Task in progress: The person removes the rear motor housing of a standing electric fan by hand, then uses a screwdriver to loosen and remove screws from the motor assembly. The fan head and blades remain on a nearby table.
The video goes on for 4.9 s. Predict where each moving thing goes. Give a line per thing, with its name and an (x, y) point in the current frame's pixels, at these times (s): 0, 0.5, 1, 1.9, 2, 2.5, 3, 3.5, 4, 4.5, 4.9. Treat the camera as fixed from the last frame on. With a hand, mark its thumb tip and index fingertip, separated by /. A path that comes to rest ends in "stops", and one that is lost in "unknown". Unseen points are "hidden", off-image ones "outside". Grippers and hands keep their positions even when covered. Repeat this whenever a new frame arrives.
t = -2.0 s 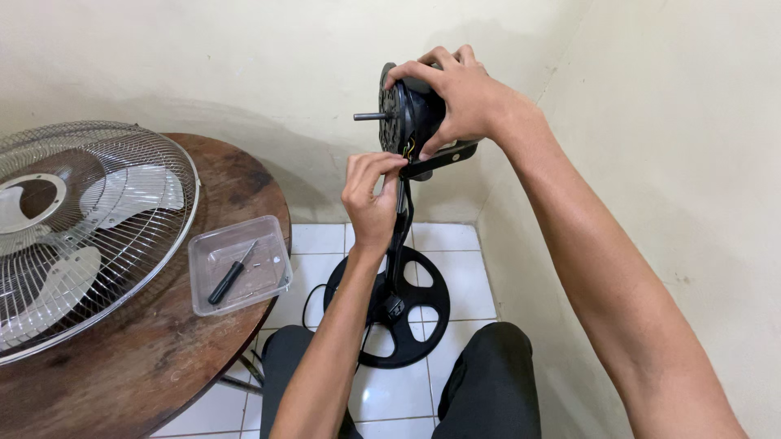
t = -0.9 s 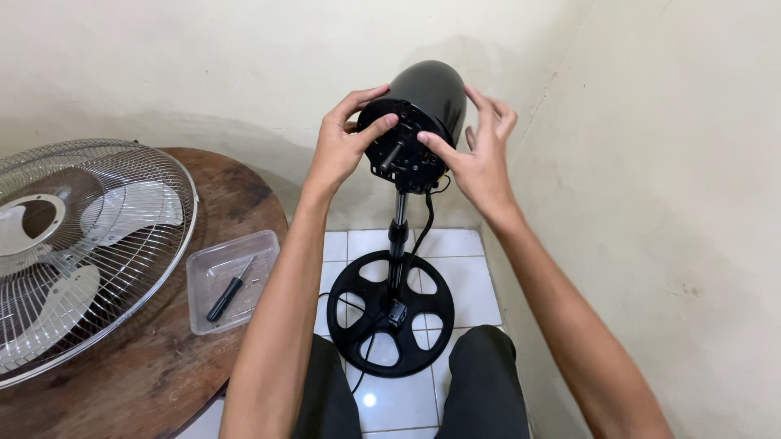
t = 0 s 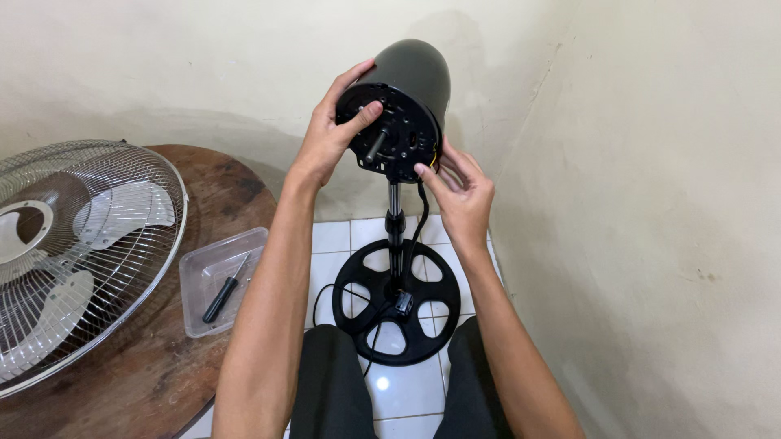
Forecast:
left hand: (385, 108)/(372, 63) (375, 93)/(371, 60) (375, 95)/(372, 65) (374, 96)/(372, 64) (373, 96)/(369, 62) (374, 96)/(372, 64) (381, 102)/(373, 66) (379, 100)/(375, 67) (381, 99)/(375, 66) (374, 98)/(372, 65) (364, 90)/(371, 62)
right hand: (420, 169)/(439, 138) (432, 172)/(434, 161) (436, 166)/(439, 155) (436, 157)/(447, 97) (438, 158)/(441, 96) (445, 154)/(448, 95) (451, 138)/(457, 93) (437, 170)/(458, 125) (434, 171)/(450, 136) (435, 173)/(449, 145) (428, 181)/(429, 167)

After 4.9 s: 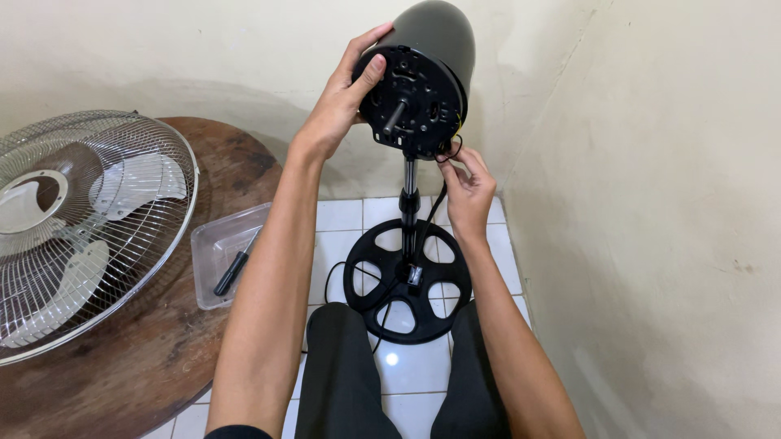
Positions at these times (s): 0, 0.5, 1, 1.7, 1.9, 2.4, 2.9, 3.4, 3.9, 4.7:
right hand: (442, 161)/(444, 145) (445, 163)/(444, 147) (441, 157)/(448, 145) (437, 167)/(444, 154) (440, 164)/(445, 154) (447, 163)/(446, 159) (460, 162)/(444, 163) (452, 166)/(438, 160) (448, 160)/(450, 158) (457, 160)/(438, 156)

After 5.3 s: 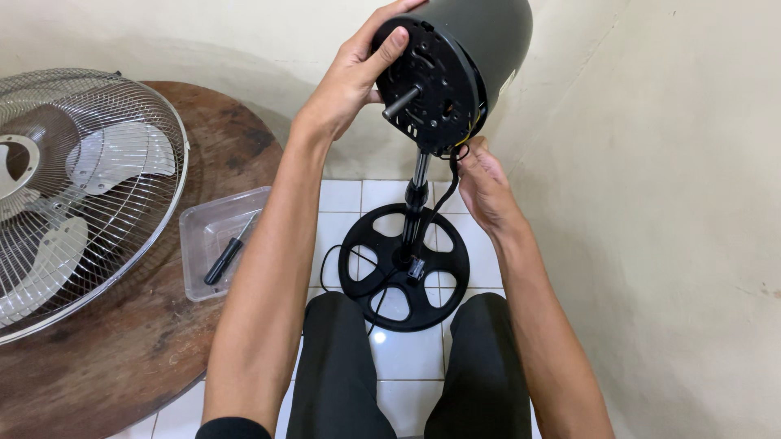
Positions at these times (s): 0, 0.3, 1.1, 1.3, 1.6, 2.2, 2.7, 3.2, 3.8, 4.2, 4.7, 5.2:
black standing fan motor head with housing: (448, 59) (446, 60) (450, 58) (444, 59) (440, 59) (455, 66) (454, 60) (467, 61) (460, 64) (464, 66) stops
left hand: (403, 36)/(419, 4) (404, 33)/(419, 3) (416, 45)/(410, 9) (417, 49)/outside (407, 48)/outside (382, 10)/(419, 7) (412, 132)/(394, 94) (435, 122)/(405, 77) (445, 122)/(404, 94) (445, 156)/(430, 130) (466, 175)/(443, 118) (420, 161)/(444, 124)
right hand: (466, 151)/(465, 154) (468, 152)/(459, 152) (442, 129)/(507, 80) (453, 107)/(502, 68) (454, 110)/(496, 76) (458, 130)/(449, 20) (451, 123)/(423, 13) (450, 117)/(432, 8) (463, 119)/(434, 12) (457, 114)/(436, 11) (458, 115)/(437, 8) (459, 116)/(438, 3)

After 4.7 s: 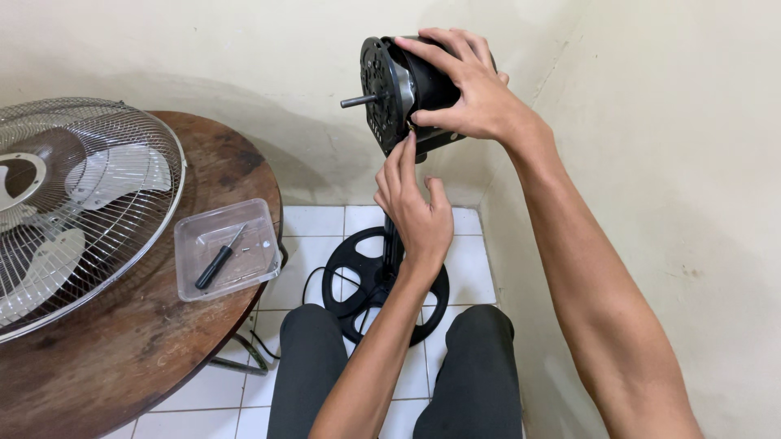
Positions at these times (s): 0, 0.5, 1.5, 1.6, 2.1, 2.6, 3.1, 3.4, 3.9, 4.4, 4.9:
left hand: (432, 182)/(411, 135) (393, 169)/(412, 139) (417, 186)/(406, 138) (403, 181)/(404, 142) (392, 68)/(382, 20) (410, 107)/(385, 28) (411, 99)/(387, 35) (412, 96)/(389, 44) (410, 93)/(384, 28) stops
right hand: (423, 132)/(403, 49) (424, 133)/(403, 45) (414, 132)/(400, 42) (413, 135)/(398, 44) (444, 118)/(477, 26) (446, 126)/(491, 45) (447, 113)/(489, 51) (424, 132)/(497, 70) (406, 157)/(494, 86) stops

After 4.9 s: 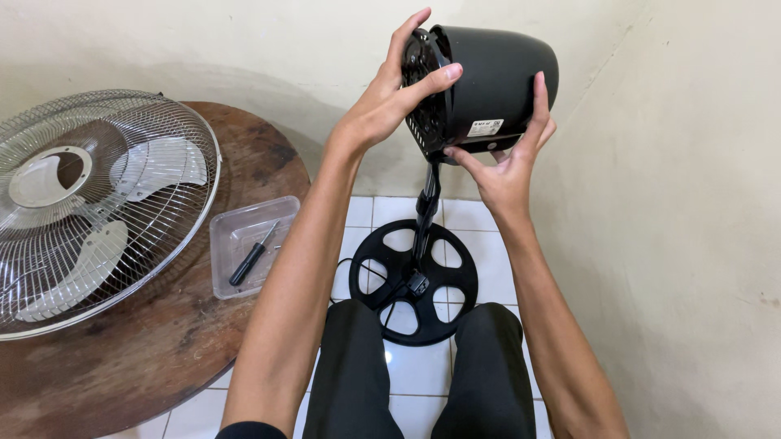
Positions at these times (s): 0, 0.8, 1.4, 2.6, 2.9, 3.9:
black standing fan motor head with housing: (477, 87) (471, 84) (455, 84) stops
left hand: (453, 81)/(423, 9) (447, 73)/(424, 25) (444, 100)/(416, 48) (441, 87)/(415, 51) (440, 86)/(412, 56) (406, 59)/(409, 50)
right hand: (439, 151)/(542, 81) (442, 126)/(535, 70) (459, 118)/(500, 50) (462, 79)/(468, 55) (459, 79)/(469, 51) (497, 102)/(497, 102)

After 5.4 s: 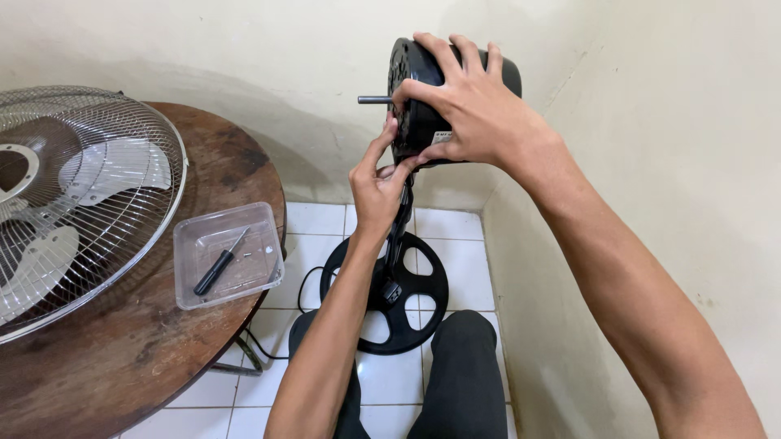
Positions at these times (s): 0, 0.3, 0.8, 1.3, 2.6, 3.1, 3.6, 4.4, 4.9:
left hand: (415, 157)/(396, 121) (412, 151)/(395, 118) (420, 162)/(388, 129) (425, 155)/(418, 142) (415, 147)/(393, 105) (460, 158)/(408, 109) (368, 90)/(363, 84) (424, 92)/(412, 56) (441, 97)/(408, 58)
right hand: (420, 165)/(401, 103) (419, 156)/(410, 107) (426, 154)/(416, 100) (430, 156)/(419, 108) (395, 131)/(394, 68) (397, 129)/(438, 42) (435, 124)/(414, 46) (441, 102)/(447, 46) (454, 86)/(454, 54)

